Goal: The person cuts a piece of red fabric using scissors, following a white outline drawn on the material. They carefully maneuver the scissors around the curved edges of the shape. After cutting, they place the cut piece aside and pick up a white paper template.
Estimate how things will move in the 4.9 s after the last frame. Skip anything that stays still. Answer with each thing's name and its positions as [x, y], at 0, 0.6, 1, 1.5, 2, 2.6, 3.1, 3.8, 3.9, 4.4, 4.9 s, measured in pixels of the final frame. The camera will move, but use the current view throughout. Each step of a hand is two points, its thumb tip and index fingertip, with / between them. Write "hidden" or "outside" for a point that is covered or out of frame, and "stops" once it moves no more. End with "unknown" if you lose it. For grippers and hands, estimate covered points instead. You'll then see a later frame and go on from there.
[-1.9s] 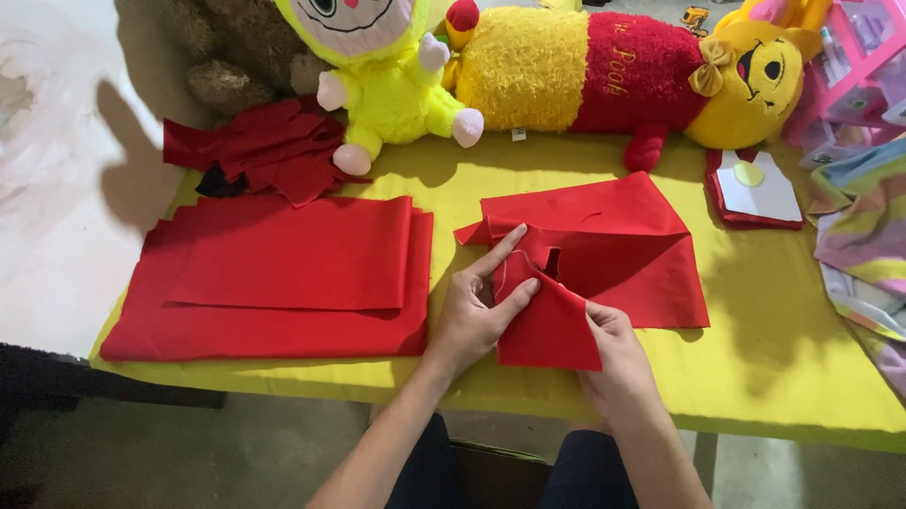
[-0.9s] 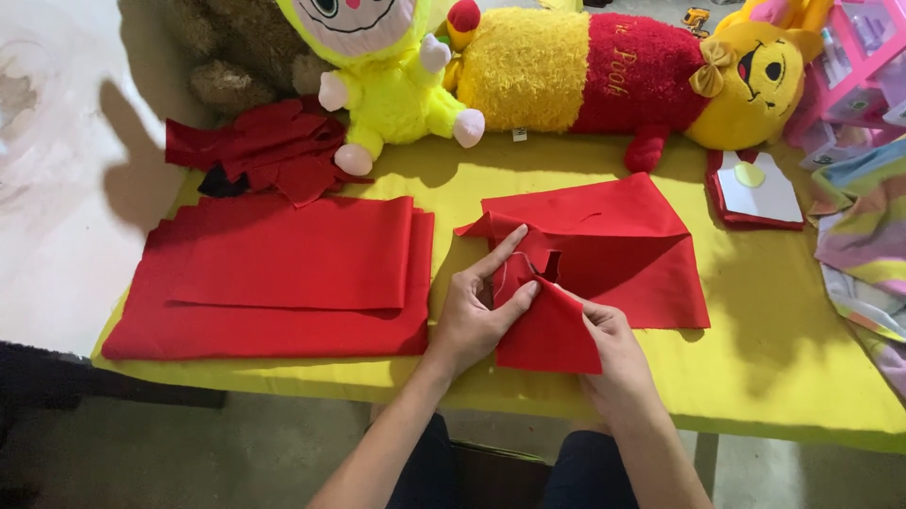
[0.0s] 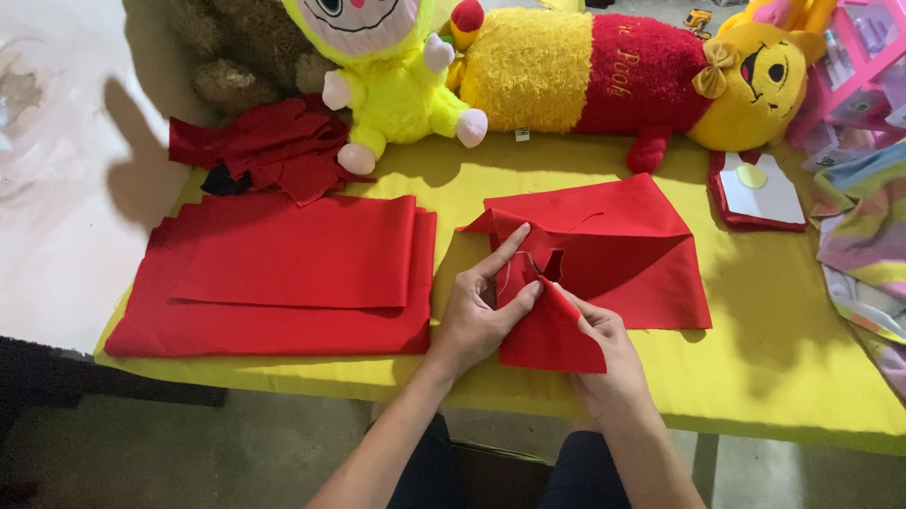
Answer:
black thread snips: [544, 276] [542, 272] [545, 271] [545, 269] [544, 271] [567, 289] [568, 288] [540, 292] [541, 293] [543, 285] [544, 284]
small vest-shaped red fabric piece: [551, 328] [548, 326] [551, 326] [551, 327] [551, 330] [542, 333] [540, 318] [520, 317] [520, 318] [517, 309] [520, 310]
left hand: [540, 290]/[526, 225] [538, 291]/[525, 224] [540, 291]/[529, 225] [545, 296]/[531, 224] [547, 300]/[535, 226] [531, 286]/[528, 232] [529, 273]/[525, 230] [512, 271]/[513, 241] [510, 270]/[519, 255] [524, 287]/[522, 243] [530, 287]/[526, 241]
right hand: [565, 292]/[541, 284] [565, 292]/[541, 289] [562, 291]/[538, 289] [568, 285]/[545, 288] [566, 284]/[545, 281] [579, 288]/[560, 307] [577, 289]/[575, 330] [553, 309]/[532, 312] [555, 308]/[534, 324] [555, 297]/[531, 312] [556, 296]/[535, 295]

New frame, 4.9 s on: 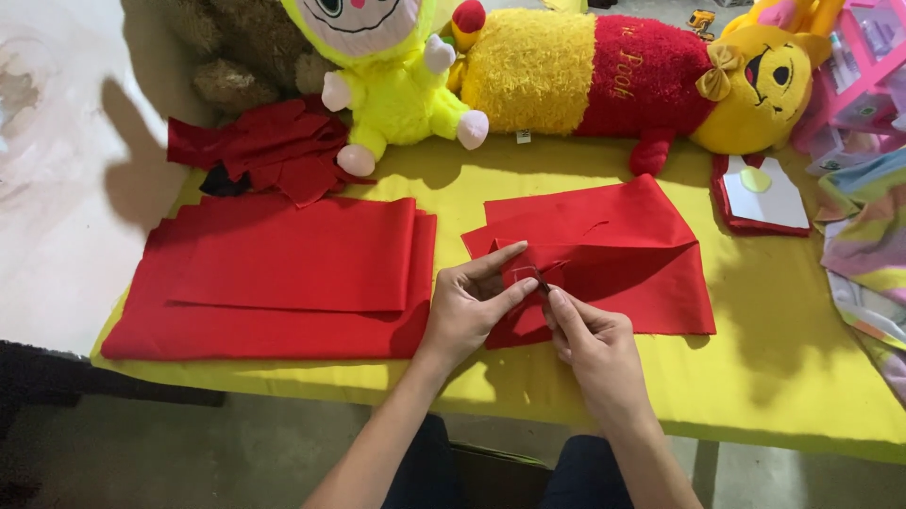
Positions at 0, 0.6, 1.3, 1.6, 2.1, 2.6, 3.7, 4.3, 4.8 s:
black thread snips: [545, 288] [546, 288] [558, 291] [554, 292] [555, 297] [556, 300] [553, 301] [551, 299] [576, 283]
small vest-shaped red fabric piece: [521, 314] [521, 315] [528, 315] [525, 322] [522, 327] [523, 331] [522, 333] [520, 334] [520, 295]
left hand: [531, 291]/[527, 245] [531, 291]/[528, 244] [536, 291]/[541, 244] [535, 304]/[545, 257] [533, 309]/[544, 263] [534, 311]/[546, 264] [535, 319]/[550, 268] [533, 319]/[550, 264] [518, 276]/[495, 252]
right hand: [557, 301]/[536, 299] [557, 301]/[536, 298] [573, 286]/[576, 330] [568, 295]/[573, 333] [572, 301]/[568, 332] [573, 306]/[553, 314] [567, 311]/[550, 323] [563, 310]/[542, 311] [604, 292]/[586, 267]

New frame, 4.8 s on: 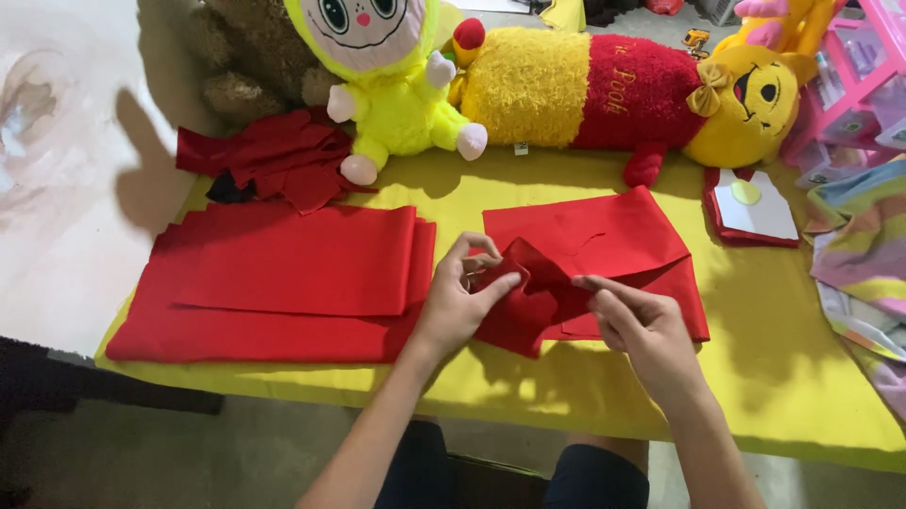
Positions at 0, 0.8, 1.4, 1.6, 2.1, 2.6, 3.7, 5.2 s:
black thread snips: [575, 289] [619, 259] [590, 268] [594, 272] [574, 297] [543, 289] [536, 291] [555, 290]
small vest-shaped red fabric piece: [521, 301] [540, 268] [530, 273] [527, 279] [508, 267] [498, 260] [500, 267] [515, 266]
left hand: [519, 282]/[497, 258] [499, 248]/[480, 223] [544, 272]/[489, 228] [550, 275]/[550, 254] [535, 287]/[509, 234] [520, 270]/[482, 226] [517, 282]/[488, 231] [547, 279]/[505, 242]
right hand: [602, 299]/[585, 274] [601, 272]/[591, 278] [577, 277]/[565, 279] [581, 274]/[568, 266] [545, 291]/[554, 267] [555, 299]/[537, 307] [546, 306]/[529, 291] [565, 300]/[539, 302]

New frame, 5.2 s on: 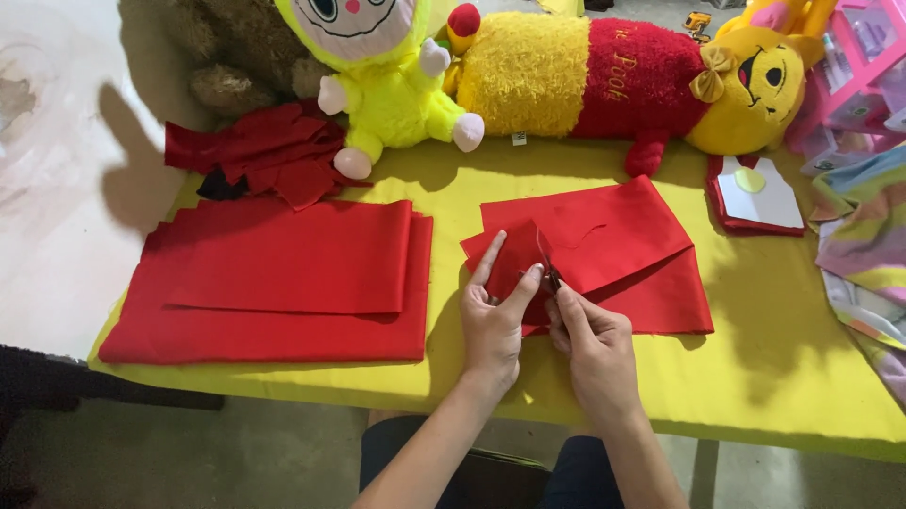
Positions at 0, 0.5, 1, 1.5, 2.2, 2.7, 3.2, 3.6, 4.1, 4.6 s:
black thread snips: [553, 284] [553, 286] [554, 286] [555, 285] [558, 285] [560, 282] [565, 280] [573, 288] [562, 293] [560, 303]
small vest-shaped red fabric piece: [512, 260] [517, 253] [519, 250] [520, 249] [522, 254] [523, 254] [514, 272] [525, 316] [525, 321] [510, 332]
left hand: [544, 273]/[501, 235] [545, 277]/[500, 231] [547, 283]/[501, 231] [550, 287]/[505, 230] [551, 292]/[508, 230] [558, 289]/[509, 229] [477, 265]/[479, 248] [545, 288]/[532, 275] [527, 288]/[529, 270] [531, 306]/[535, 275]
right hand: [563, 294]/[537, 296] [563, 298]/[536, 297] [566, 295]/[537, 307] [565, 296]/[538, 307] [567, 293]/[540, 323] [569, 293]/[540, 311] [572, 293]/[547, 291] [583, 293]/[564, 314] [579, 301]/[556, 320] [585, 313]/[556, 320]

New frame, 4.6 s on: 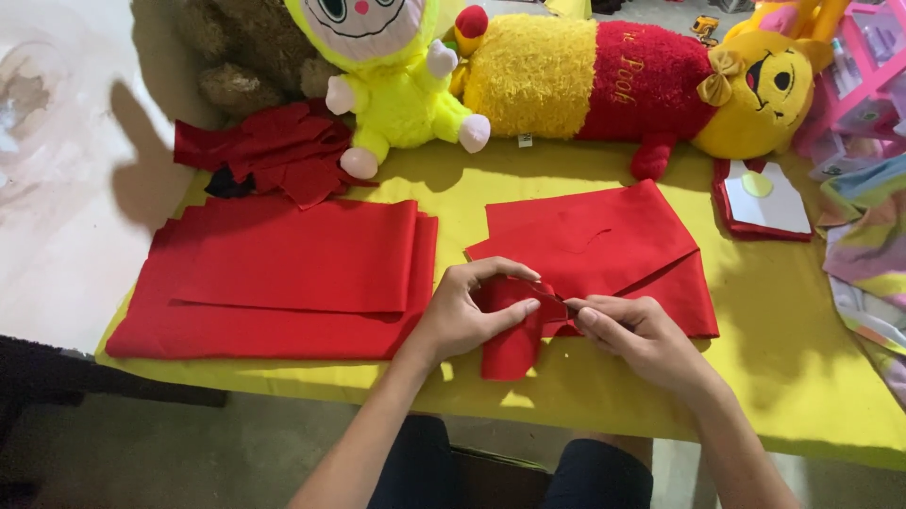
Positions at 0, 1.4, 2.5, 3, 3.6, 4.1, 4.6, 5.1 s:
black thread snips: [562, 304] [568, 315] [568, 317] [567, 316] [568, 317] [569, 317] [582, 302] hidden
small vest-shaped red fabric piece: [512, 332] [510, 341] [514, 345] [514, 346] [514, 347] [515, 350] [523, 319] [565, 286]
left hand: [533, 306]/[537, 276] [533, 310]/[539, 256] [533, 319]/[540, 262] [534, 320]/[541, 263] [538, 322]/[544, 264] [542, 321]/[548, 261] [521, 286]/[511, 236] [525, 285]/[504, 225]
right hand: [587, 314]/[558, 321] [574, 321]/[557, 338] [573, 326]/[551, 320] [572, 325]/[550, 319] [571, 327]/[548, 312] [572, 328]/[551, 310] [576, 311]/[576, 268] [587, 285]/[584, 298]

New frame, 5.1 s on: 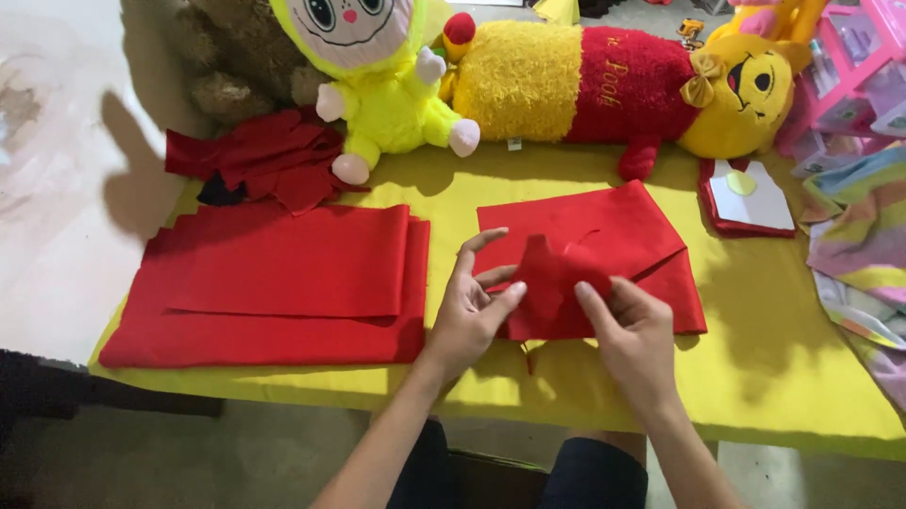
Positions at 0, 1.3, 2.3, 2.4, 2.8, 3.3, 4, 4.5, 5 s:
white paper template: [750, 197] [750, 197] [742, 198] [744, 197] [693, 211] [583, 255] [573, 255] stops
small vest-shaped red fabric piece: [556, 287] [743, 280] [767, 283] [767, 283] [767, 283] [767, 283] [691, 277] [753, 221] [743, 210]
left hand: [519, 288]/[499, 230] [683, 250]/[665, 243] [694, 218]/[683, 201] [689, 216]/[681, 200] [628, 239]/[619, 221] [534, 268]/[516, 247] [649, 267]/[640, 257] [698, 212]/[689, 187] [690, 207]/[682, 203]
right hand: [580, 287]/[578, 300] [739, 242]/[755, 247] [760, 228]/[763, 228] [760, 227]/[762, 227] [701, 245]/[702, 245] [600, 276]/[601, 275] [674, 276]/[682, 274] [736, 224]/[738, 209] [747, 206]/[732, 201]

